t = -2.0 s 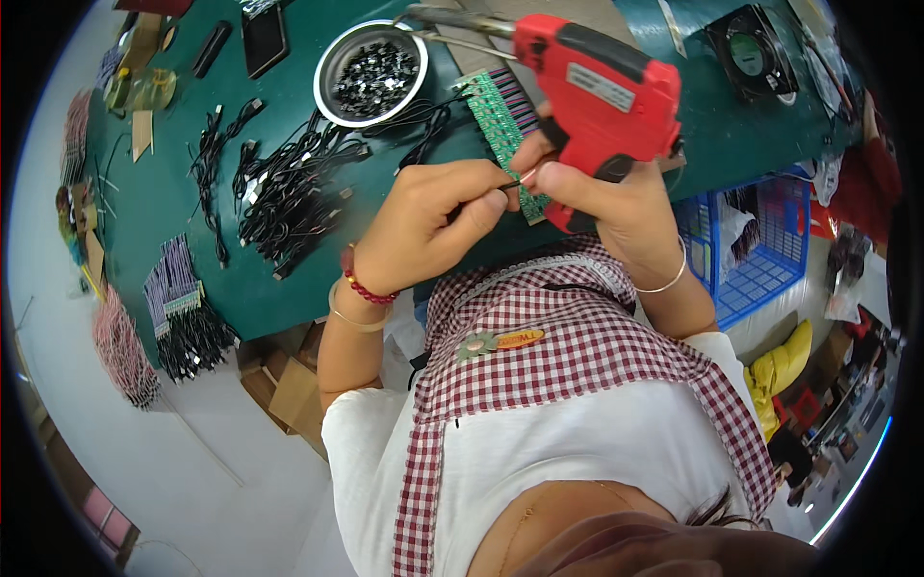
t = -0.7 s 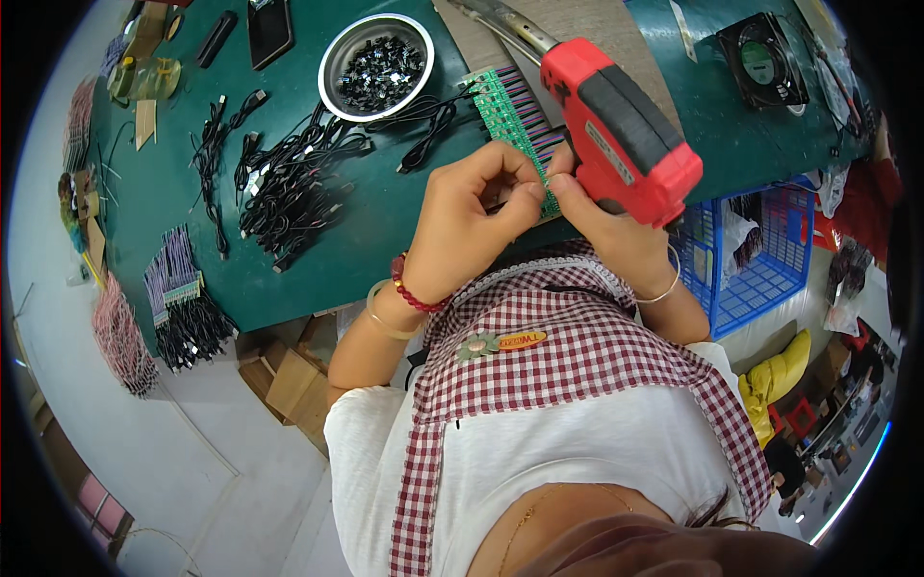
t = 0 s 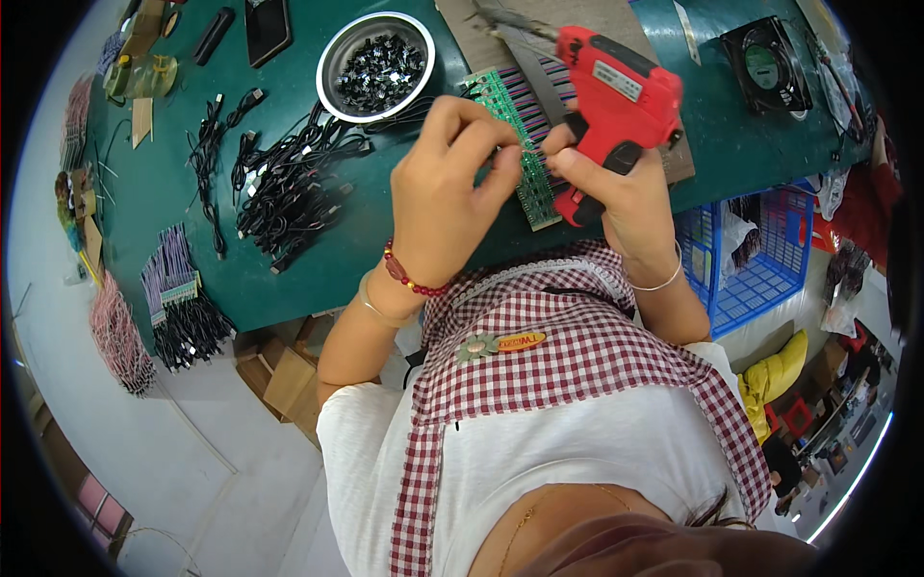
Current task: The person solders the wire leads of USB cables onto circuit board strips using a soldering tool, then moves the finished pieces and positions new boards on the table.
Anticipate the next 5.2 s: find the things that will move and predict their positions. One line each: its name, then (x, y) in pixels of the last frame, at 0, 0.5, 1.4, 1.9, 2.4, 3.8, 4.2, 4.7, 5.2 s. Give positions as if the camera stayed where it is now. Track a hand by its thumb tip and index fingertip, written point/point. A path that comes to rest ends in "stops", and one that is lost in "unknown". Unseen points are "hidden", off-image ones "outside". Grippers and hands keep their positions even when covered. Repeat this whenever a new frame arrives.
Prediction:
red soldering gun: (609, 87) (655, 157) (628, 176) (637, 181) (628, 193) (656, 161) (655, 154) (598, 136) (619, 142)
black USB cable: hidden hidden hidden hidden hidden (331, 194) (328, 179) (462, 167) (460, 190)
left hand: (506, 150)/(503, 143) (470, 100)/(467, 100) (478, 103)/(471, 101) (478, 101)/(471, 101) (480, 97)/(473, 94) (329, 214)/(318, 210) (335, 185)/(319, 163) (503, 180)/(470, 128) (462, 189)/(425, 160)
right hand: (565, 154)/(571, 124) (631, 199)/(631, 191) (603, 222)/(612, 205) (615, 224)/(621, 209) (602, 234)/(609, 213) (632, 195)/(629, 194) (630, 193)/(629, 192) (564, 204)/(559, 170) (570, 198)/(572, 188)

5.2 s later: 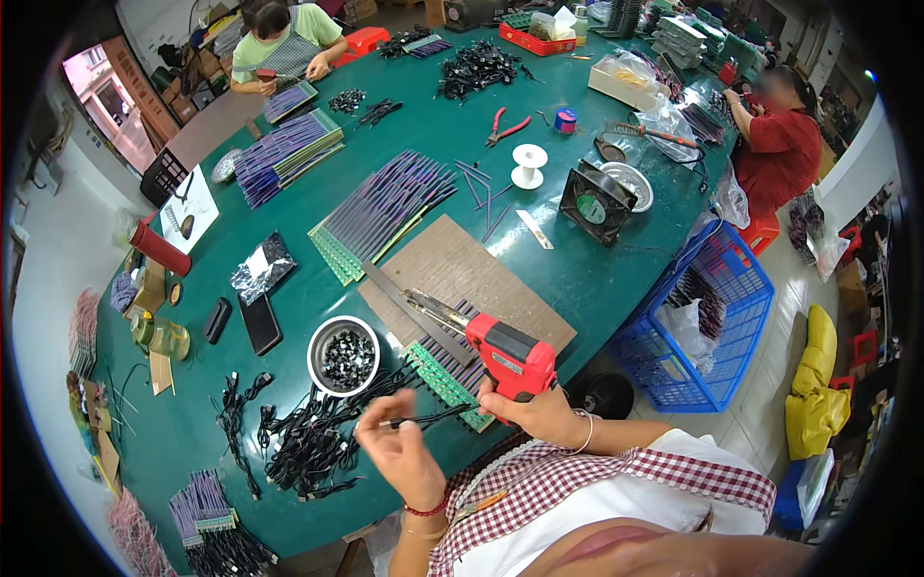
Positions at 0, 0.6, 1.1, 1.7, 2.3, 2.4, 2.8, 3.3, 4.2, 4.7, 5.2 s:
red soldering gun: (501, 351) (479, 360) (481, 363) (482, 368) (488, 344) (486, 344) (483, 347) (484, 344) (545, 331) (546, 361) (553, 359)
black USB cable: (416, 420) (457, 441) (452, 438) (454, 443) (458, 428) (460, 428) (461, 428) (457, 427) (357, 430) stops
left hand: (417, 419)/(390, 408) (473, 426)/(464, 424) (470, 427)/(464, 430) (470, 426)/(462, 433) (474, 413)/(467, 419) (473, 414)/(466, 420) (472, 415)/(464, 419) (465, 414)/(461, 410) (424, 369)/(417, 368) stops
right hand: (484, 400)/(486, 393) (475, 412)/(475, 397) (480, 414)/(474, 393) (481, 424)/(480, 382) (480, 403)/(475, 365) (479, 403)/(476, 373) (479, 404)/(476, 389) (478, 400)/(476, 386) (537, 375)/(540, 374) (546, 395)/(544, 380) (549, 398)/(547, 380)

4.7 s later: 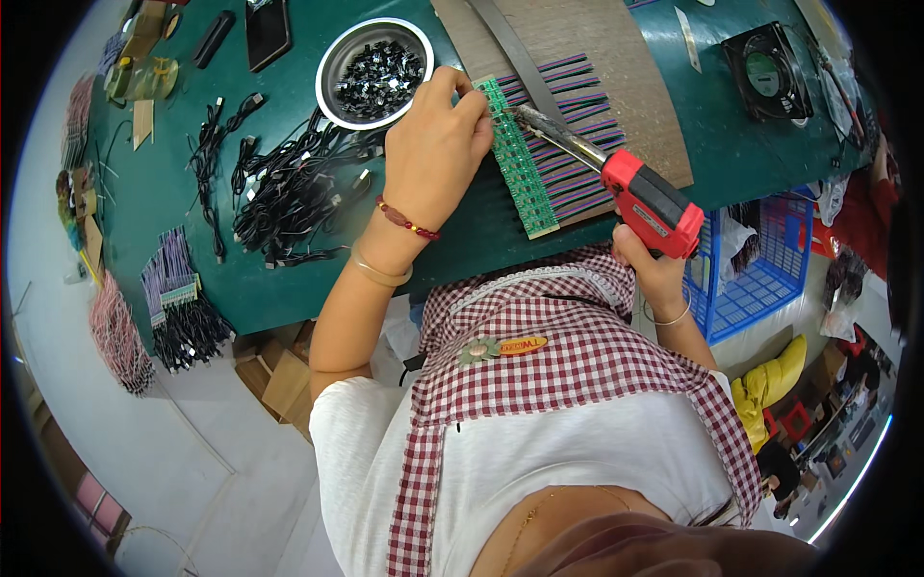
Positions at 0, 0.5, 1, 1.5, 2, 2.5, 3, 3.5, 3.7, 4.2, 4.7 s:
red soldering gun: (638, 190) (647, 194) (640, 204) (649, 206) (653, 199) (686, 185) (630, 139) (604, 138) (601, 131) (587, 121) (662, 182)
black USB cable: (365, 177) (365, 177) (365, 176) (366, 176) (364, 181) (406, 156) hidden hidden hidden hidden hidden
black USB cable: hidden hidden hidden hidden hidden (319, 193) (476, 193) (492, 209) (496, 212) (502, 205) (389, 158)
right hand: (618, 230)/(623, 211) (619, 235)/(626, 212) (613, 244)/(619, 219) (618, 247)/(625, 220) (621, 239)/(628, 216) (648, 219)/(645, 183) (571, 197)/(580, 161) (552, 198)/(561, 174) (548, 190)/(556, 166) (549, 191)/(555, 166) (628, 220)/(631, 215)

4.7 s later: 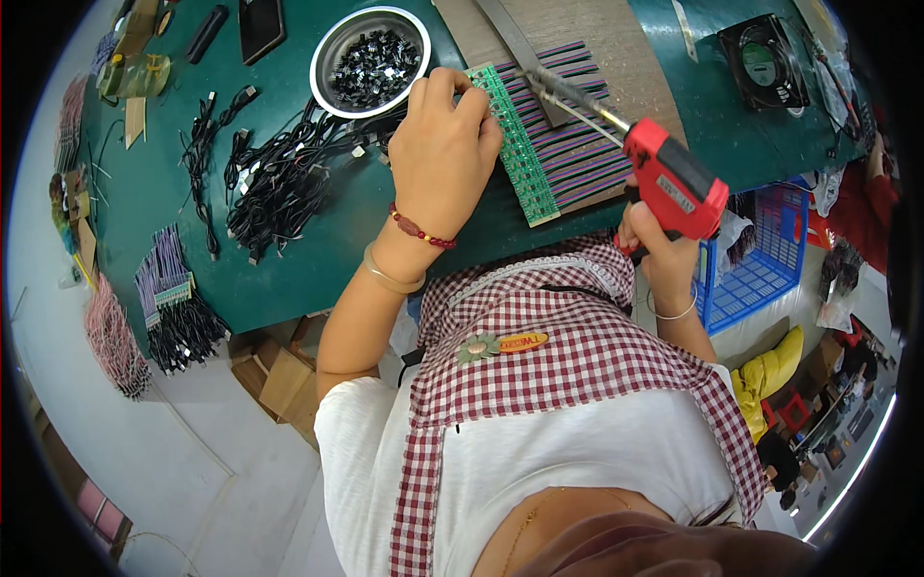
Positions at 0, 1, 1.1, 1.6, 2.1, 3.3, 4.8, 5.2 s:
red soldering gun: (663, 169) (647, 200) (647, 200) (636, 215) (639, 216) (699, 192) (708, 174) (601, 131)
black USB cable: (385, 149) (389, 155) (389, 155) (388, 155) (389, 156) (427, 144) hidden hidden
black USB cable: hidden hidden hidden hidden hidden hidden (408, 198) (478, 199)
left hand: (484, 118)/(476, 118) (487, 117)/(480, 121) (487, 117)/(480, 121) (487, 120)/(482, 116) (487, 119)/(487, 114) (323, 202)/(309, 188) (423, 199)/(421, 197) (510, 184)/(506, 189)
right hand: (629, 207)/(632, 202) (617, 242)/(626, 217) (617, 242)/(626, 217) (612, 248)/(614, 240) (614, 249)/(616, 229) (660, 212)/(659, 183) (662, 203)/(660, 165) (550, 193)/(553, 171)

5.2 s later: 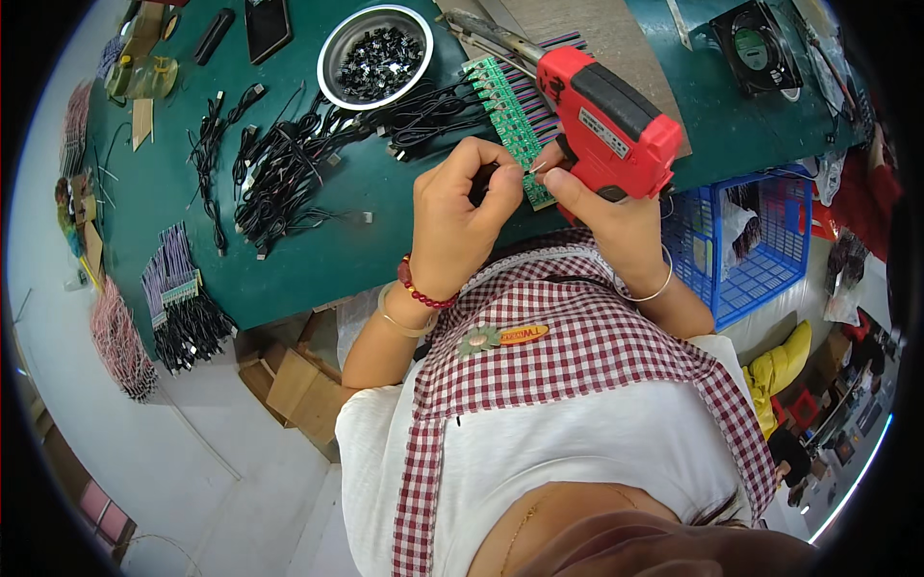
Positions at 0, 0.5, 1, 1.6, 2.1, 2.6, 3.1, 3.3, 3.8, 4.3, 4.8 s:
red soldering gun: (596, 113) (594, 113) (580, 112) (572, 105) (654, 111) (652, 189) (646, 199) (647, 199) (654, 201) (648, 212) (658, 210)
black USB cable: (481, 183) (486, 197) (491, 198) (509, 205) (474, 156) (391, 142) stops
left hand: (511, 169)/(508, 173) (516, 190)/(506, 185) (522, 190)/(510, 185) (521, 187)/(519, 182) (488, 140)/(484, 138) (487, 119)/(482, 117) (488, 118)/(483, 117) (488, 119)/(483, 116) (488, 119)/(483, 116) (488, 124)/(487, 116) (489, 127)/(491, 115)
right hand: (550, 174)/(552, 154) (549, 181)/(552, 159) (551, 186)/(553, 162) (550, 170)/(556, 146) (604, 157)/(610, 127) (626, 227)/(631, 207) (621, 239)/(625, 213) (621, 239)/(626, 212) (624, 238)/(627, 222) (621, 248)/(625, 226) (627, 245)/(629, 229)

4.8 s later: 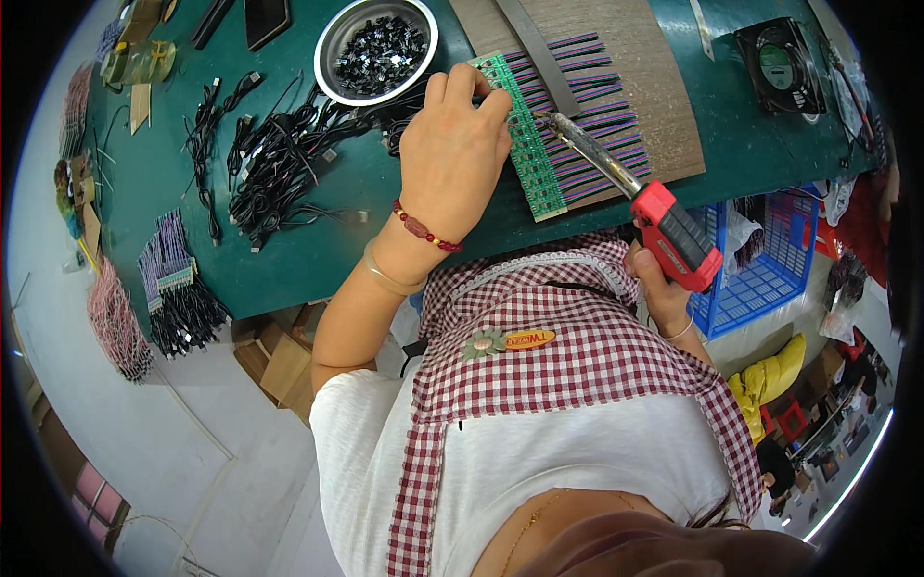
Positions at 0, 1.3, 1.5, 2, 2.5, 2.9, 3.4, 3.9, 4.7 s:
red soldering gun: (664, 224) (650, 128) (648, 132) (635, 130) (641, 129) (642, 139) (635, 125) (632, 116) (657, 213)
black USB cable: (394, 144) (435, 140) hidden hidden hidden hidden hidden hidden hidden
black USB cable: hidden (409, 189) (409, 196) (514, 221) (505, 214) (504, 215) (511, 210) (493, 186) (384, 137)
left hand: (495, 126)/(498, 114) (439, 187)/(404, 161) (436, 188)/(403, 171) (543, 217)/(540, 201) (551, 210)/(536, 209) (549, 217)/(542, 208) (523, 194)/(524, 188) (522, 171)/(521, 163) (498, 128)/(496, 121)
right hand: (630, 257)/(633, 240) (580, 186)/(583, 156) (571, 189)/(575, 160) (566, 199)/(568, 185) (578, 189)/(587, 144) (570, 206)/(587, 143) (574, 187)/(579, 163) (576, 184)/(592, 131) (629, 252)/(634, 230)

